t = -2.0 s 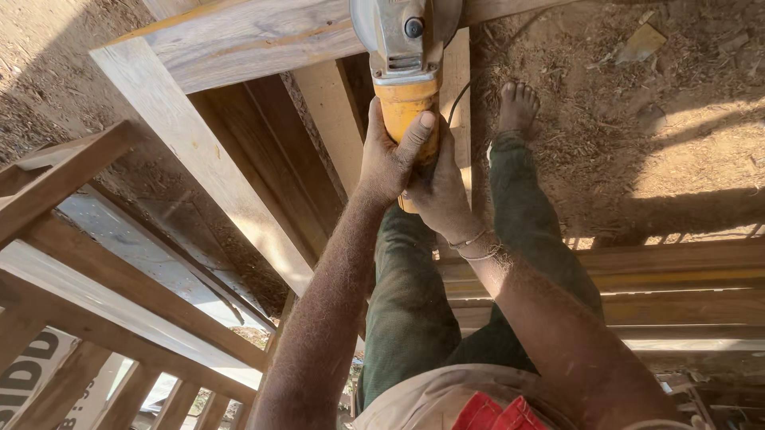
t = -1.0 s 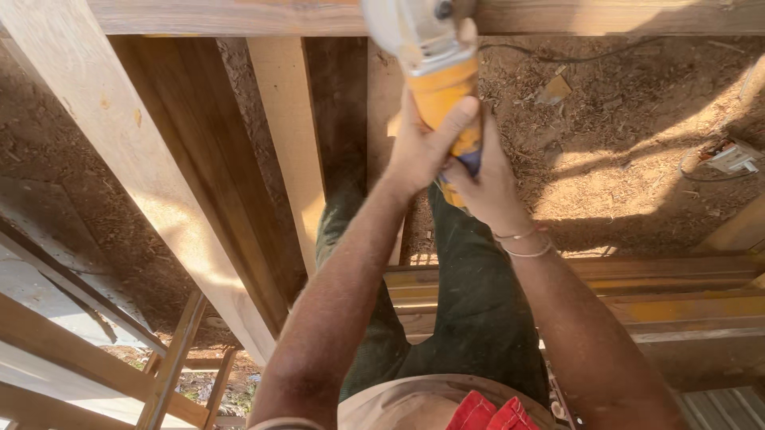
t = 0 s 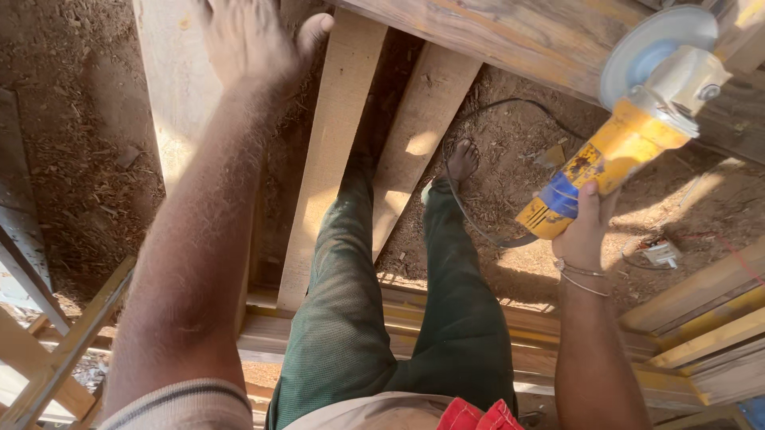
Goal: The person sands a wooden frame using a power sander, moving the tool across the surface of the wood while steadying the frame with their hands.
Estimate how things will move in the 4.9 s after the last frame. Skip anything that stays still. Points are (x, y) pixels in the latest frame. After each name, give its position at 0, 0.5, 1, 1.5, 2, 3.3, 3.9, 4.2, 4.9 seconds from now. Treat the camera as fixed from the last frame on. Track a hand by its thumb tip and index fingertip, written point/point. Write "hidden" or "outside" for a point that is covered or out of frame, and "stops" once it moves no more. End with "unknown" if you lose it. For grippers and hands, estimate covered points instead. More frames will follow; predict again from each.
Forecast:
yellow angle grinder sander: (630, 137) outside (172, 120) (187, 243) (171, 124) (641, 136) (706, 150) (536, 75) outside
left hand: (335, 22)/outside (290, 29)/(281, 22) (162, 140)/(176, 122) (202, 252)/(217, 231) (178, 135)/(197, 116) (680, 166)/(627, 129) unknown
right hand: (589, 187)/(608, 162) (308, 88)/(321, 29) (225, 182)/(209, 118) (210, 281)/(196, 220) (221, 179)/(200, 105) (613, 191)/(637, 158) (680, 185)/(684, 164) (500, 140)/(533, 106) (145, 82)/(161, 15)

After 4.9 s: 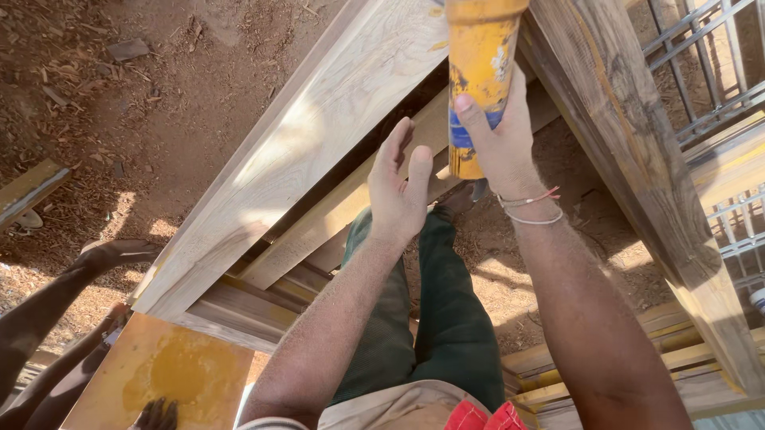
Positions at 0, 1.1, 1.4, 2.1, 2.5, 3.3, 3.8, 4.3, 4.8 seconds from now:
yellow angle grinder sander: (484, 30) (577, 9) (585, 113) (660, 265) (707, 317) (678, 266) (646, 222) (569, 76) (646, 249)
left hand: (426, 154)/(401, 123) (611, 33)/(555, 13) (612, 142)/(571, 115) (687, 293)/(654, 258) (729, 347)/(688, 306) (687, 290)/(660, 250) (653, 242)/(619, 197) (574, 118)/(547, 89) (669, 278)/(639, 238)
right hand: (459, 100)/(489, 57) (543, 81)/(575, 41) (559, 170)/(590, 132) (621, 289)/(639, 274) (676, 332)/(688, 320) (650, 285)/(666, 273) (628, 243)/(668, 235) (521, 162)/(563, 125) (613, 276)/(645, 257)

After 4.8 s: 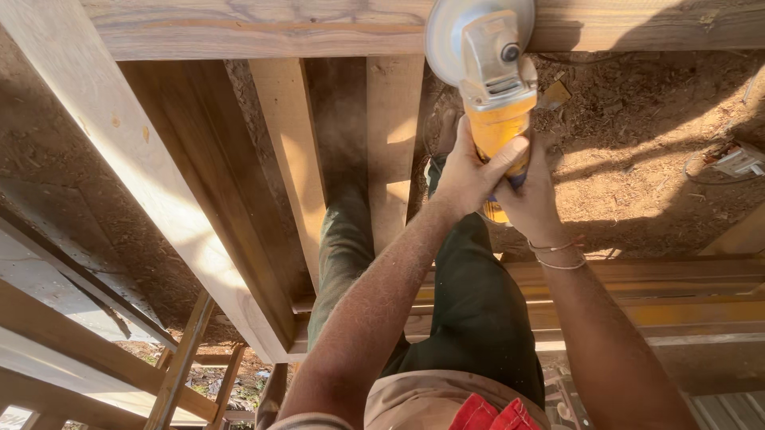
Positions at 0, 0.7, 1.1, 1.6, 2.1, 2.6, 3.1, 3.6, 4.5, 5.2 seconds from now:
yellow angle grinder sander: (498, 119) (705, 74) (487, 51) (134, 70) (143, 171) (214, 282) (213, 360) (178, 188) (295, 64) (621, 103)
left hand: (520, 146)/(490, 110) (424, 64)/outside (176, 67)/(96, 26) (147, 137)/(170, 108) (132, 197)/(162, 174) (203, 298)/(221, 274) (218, 361)/(225, 338) (166, 202)/(196, 167) (288, 85)/(311, 67) (665, 124)/(620, 81)
right hand: (492, 172)/(516, 124) (669, 132)/(680, 107) (473, 112)/(492, 73) (189, 118)/(182, 71) (197, 203)/(166, 165) (248, 298)/(220, 269) (238, 372)/(210, 342) (212, 223)/(178, 172) (341, 122)/(328, 68) (619, 157)/(630, 116)

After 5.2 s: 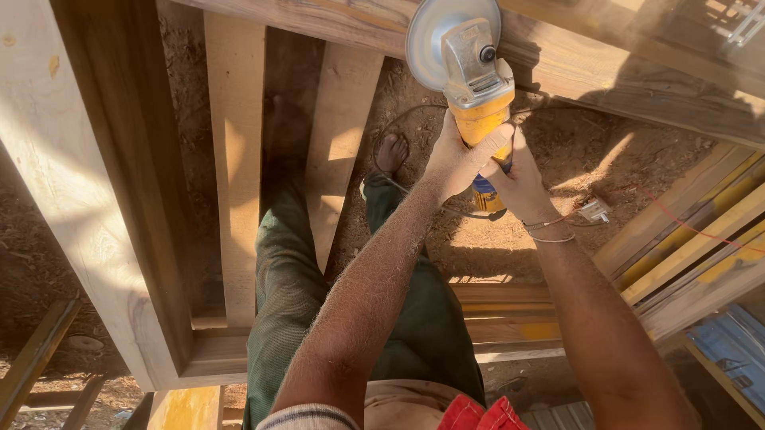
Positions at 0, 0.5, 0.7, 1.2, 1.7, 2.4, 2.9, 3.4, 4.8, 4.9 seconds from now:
yellow angle grinder sander: (482, 117) (627, 127) (664, 131) (665, 133) (441, 70) outside (150, 2) (449, 95) (466, 96) (437, 86)
left hand: (508, 133)/(482, 101) (659, 149)/(608, 125) (694, 154)/(628, 143) (449, 75)/outside outside outside (151, 22)/(169, 8) (466, 112)/(445, 89) (493, 110)/(451, 76) (455, 104)/(418, 74)
right hand: (480, 163)/(488, 131) (608, 167)/(620, 138) (646, 163)/(649, 143) (654, 166)/(639, 151) (426, 112)/(434, 89) outside (187, 83)/(203, 17) (442, 144)/(465, 101) (440, 134)/(458, 108) (415, 126)/(440, 99)

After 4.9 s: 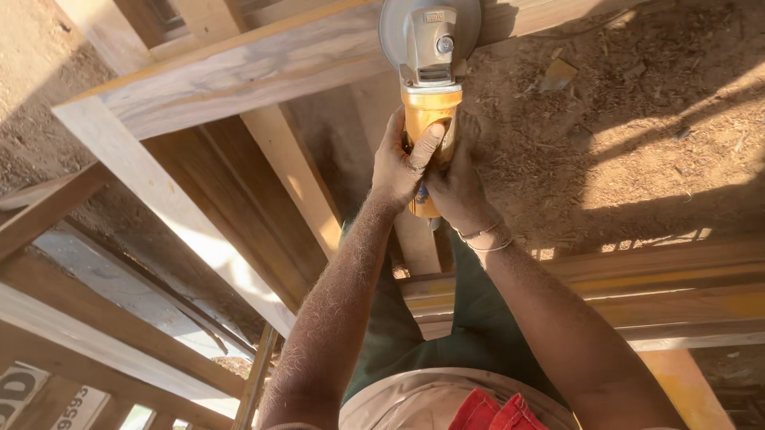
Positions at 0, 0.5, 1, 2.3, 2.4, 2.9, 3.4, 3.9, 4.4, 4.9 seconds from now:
yellow angle grinder sander: (430, 110) (228, 153) (287, 149) (345, 112) (283, 123) (119, 149) (244, 276) (291, 331) (334, 366) (393, 368)
left hand: (441, 128)/(415, 101) (229, 174)/(229, 149) (292, 170)/(302, 147) (202, 164)/(119, 146) (234, 201)/(207, 176) (90, 188)/(124, 159) (240, 301)/(252, 278) (293, 341)/(298, 323) (335, 376)/(339, 355) (395, 370)/(396, 354)
right hand: (419, 154)/(441, 118) (241, 200)/(258, 154) (312, 193)/(307, 147) (346, 165)/(363, 120) (293, 172)/(299, 131) (174, 165)/(148, 127) (278, 290)/(254, 262) (307, 345)/(287, 324) (347, 372)/(330, 359) (397, 379)/(382, 366)

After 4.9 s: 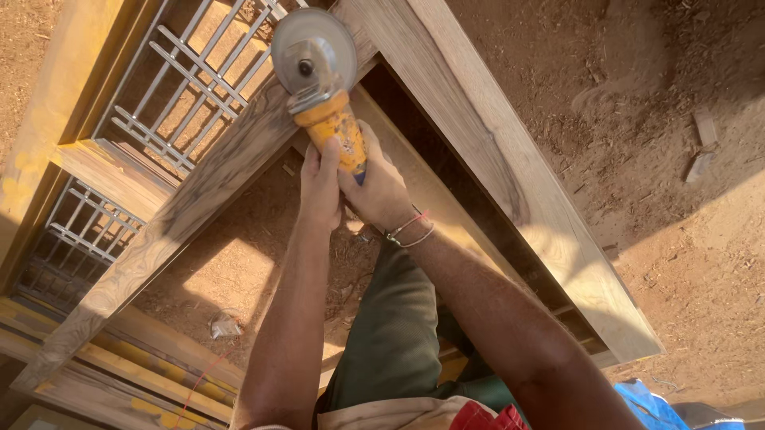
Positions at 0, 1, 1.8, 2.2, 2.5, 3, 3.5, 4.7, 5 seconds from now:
yellow angle grinder sander: (325, 119) (549, 240) (662, 428) (688, 405) (685, 390) (629, 396) (549, 424) (689, 371) (745, 338)
left hand: (328, 133)/(332, 118) (549, 264)/(542, 245) outside/(655, 418) outside/(674, 388) (700, 422)/(674, 379) (643, 421)/(629, 382) outside/(554, 415) (694, 403)/(684, 367) (754, 362)/(739, 332)
right hand: (331, 163)/(356, 107) (544, 286)/(580, 249) outside/(664, 428) (666, 416)/(667, 403) (659, 400)/(664, 391) (614, 399)/(613, 393) (538, 424)/(530, 414) (675, 368)/(665, 360) (718, 338)/(710, 335)

